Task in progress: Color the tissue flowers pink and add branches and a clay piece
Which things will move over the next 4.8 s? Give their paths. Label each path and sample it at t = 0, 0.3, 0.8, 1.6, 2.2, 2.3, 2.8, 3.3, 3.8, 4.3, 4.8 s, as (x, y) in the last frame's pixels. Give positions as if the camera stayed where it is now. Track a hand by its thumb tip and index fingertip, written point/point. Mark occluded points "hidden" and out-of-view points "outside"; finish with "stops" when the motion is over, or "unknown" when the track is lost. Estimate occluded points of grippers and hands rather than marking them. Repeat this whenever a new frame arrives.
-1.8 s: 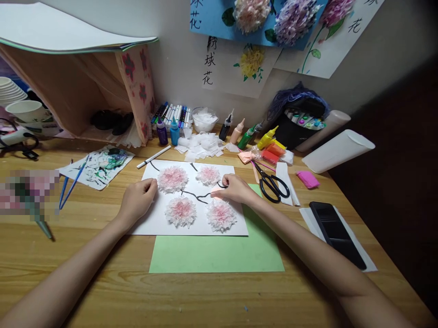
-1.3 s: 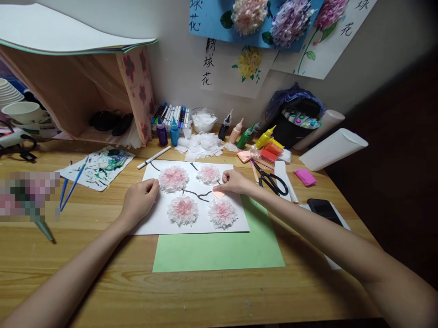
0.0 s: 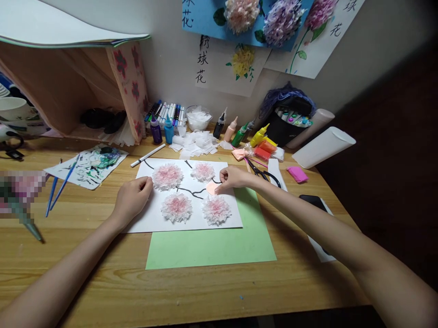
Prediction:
right hand: (215, 193)/(225, 182) (216, 193)/(227, 182) (215, 187)/(228, 178) (225, 198)/(214, 186) (225, 198)/(212, 183) (224, 198)/(212, 182) (220, 200)/(206, 186) (224, 199)/(207, 189) (228, 196)/(209, 189) (233, 192)/(214, 192) (237, 188)/(218, 193)

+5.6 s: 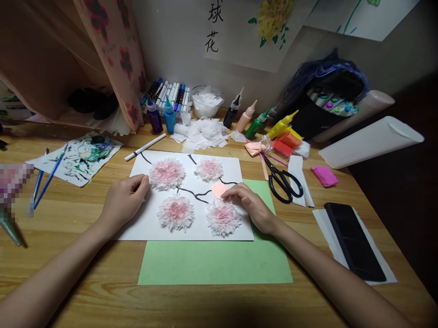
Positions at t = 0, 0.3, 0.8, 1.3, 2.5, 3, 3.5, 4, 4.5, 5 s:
right hand: (244, 198)/(222, 198) (238, 205)/(219, 201) (230, 212)/(216, 203) (242, 202)/(225, 191) (236, 204)/(222, 189) (229, 197)/(215, 181) (230, 190)/(216, 180) (233, 187)/(220, 179) (233, 193)/(218, 183) (231, 195)/(215, 182)

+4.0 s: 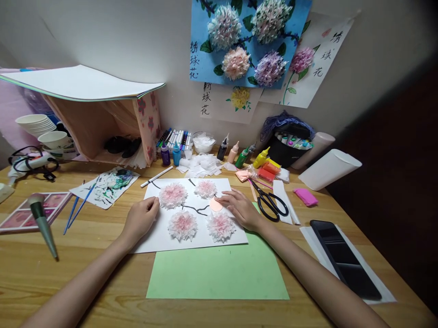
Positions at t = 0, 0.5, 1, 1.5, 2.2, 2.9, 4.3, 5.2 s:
white sheet with pink tissue flowers: (192, 212) (192, 212) (192, 212) (192, 212) (192, 212) (189, 212) (184, 220) (185, 221)
left hand: (159, 200)/(152, 214) (159, 200)/(152, 214) (160, 201)/(152, 214) (160, 200)/(153, 214) (160, 201)/(151, 214) (143, 197)/(138, 196) (143, 196)/(142, 201) (183, 162)/(185, 163)
right hand: (228, 206)/(218, 201) (228, 212)/(216, 204) (226, 213)/(213, 203) (227, 218)/(213, 207) (232, 215)/(219, 208) (239, 198)/(228, 192) (231, 212)/(229, 208) (259, 199)/(260, 196)

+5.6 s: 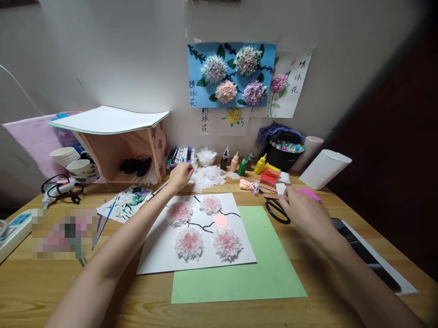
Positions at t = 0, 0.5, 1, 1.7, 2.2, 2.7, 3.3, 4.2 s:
rose-gold tweezers: (272, 196) (248, 164) (257, 192) (268, 214) (261, 210) (238, 203) (230, 203) (232, 202)
small white tissue square: (194, 168) (194, 171) (221, 185) (227, 197) (222, 215) stops
left hand: (192, 170)/(192, 172) (197, 169)/(196, 171) (226, 182)/(217, 186) (229, 194)/(230, 197) (222, 211)/(223, 214) (217, 210)/(220, 212) stops
right hand: (282, 194)/(284, 198) (269, 168)/(270, 172) (243, 175)/(247, 175) (230, 195)/(235, 198) (243, 181)/(233, 184) (231, 197)/(233, 207) (227, 200)/(229, 206) (228, 199)/(230, 207)

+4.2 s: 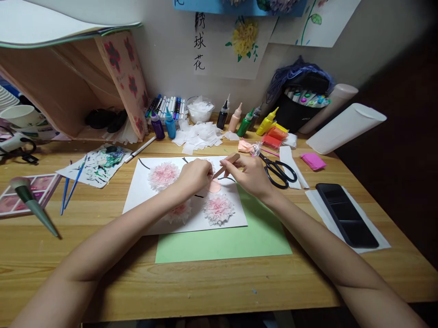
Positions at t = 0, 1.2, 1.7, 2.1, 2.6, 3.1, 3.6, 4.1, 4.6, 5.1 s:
rose-gold tweezers: (226, 166) (228, 164) (238, 160) (238, 161) (237, 162) (238, 160) (242, 161) (229, 176) (225, 181) (224, 179)
small white tissue square: (211, 181) (211, 180) (220, 180) (222, 181) (222, 182) (223, 182) (234, 184) (216, 175) (214, 177) (216, 179)
left hand: (208, 176)/(209, 179) (207, 179)/(212, 179) (208, 177)/(212, 179) (213, 183)/(214, 183) (210, 179)/(211, 181) (220, 181)/(214, 183) (212, 178)/(212, 180) (205, 175)/(209, 177) (205, 177)/(208, 179) (215, 183)/(211, 184)
right hand: (221, 162)/(223, 172) (226, 156)/(226, 165) (234, 148)/(236, 159) (233, 150)/(235, 160) (232, 151)/(235, 161) (232, 150)/(235, 160) (235, 150)/(238, 163) (226, 180)/(223, 181) stops

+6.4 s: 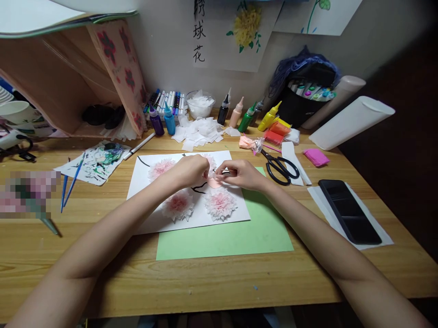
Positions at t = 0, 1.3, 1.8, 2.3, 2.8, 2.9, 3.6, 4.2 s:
rose-gold tweezers: (226, 173) (226, 170) (225, 173) (234, 163) (201, 94) (191, 81) (187, 118) (220, 139)
thin toothpick: hidden hidden hidden hidden (181, 155) (178, 154) (168, 135) (191, 137)
small white tissue square: hidden hidden hidden hidden hidden hidden (186, 132) (209, 147)
left hand: (201, 176)/(205, 179) (199, 176)/(205, 179) (200, 176)/(205, 179) (200, 176)/(205, 179) (183, 149)/(186, 154) (176, 143)/(178, 149) (166, 134)/(165, 144) (187, 138)/(188, 140)
right hand: (219, 178)/(218, 177) (222, 173)/(221, 175) (219, 180)/(219, 178) (226, 167)/(228, 168) (196, 92)/(194, 94) (193, 86)/(191, 89) (186, 120)/(186, 120) (215, 146)/(221, 147)

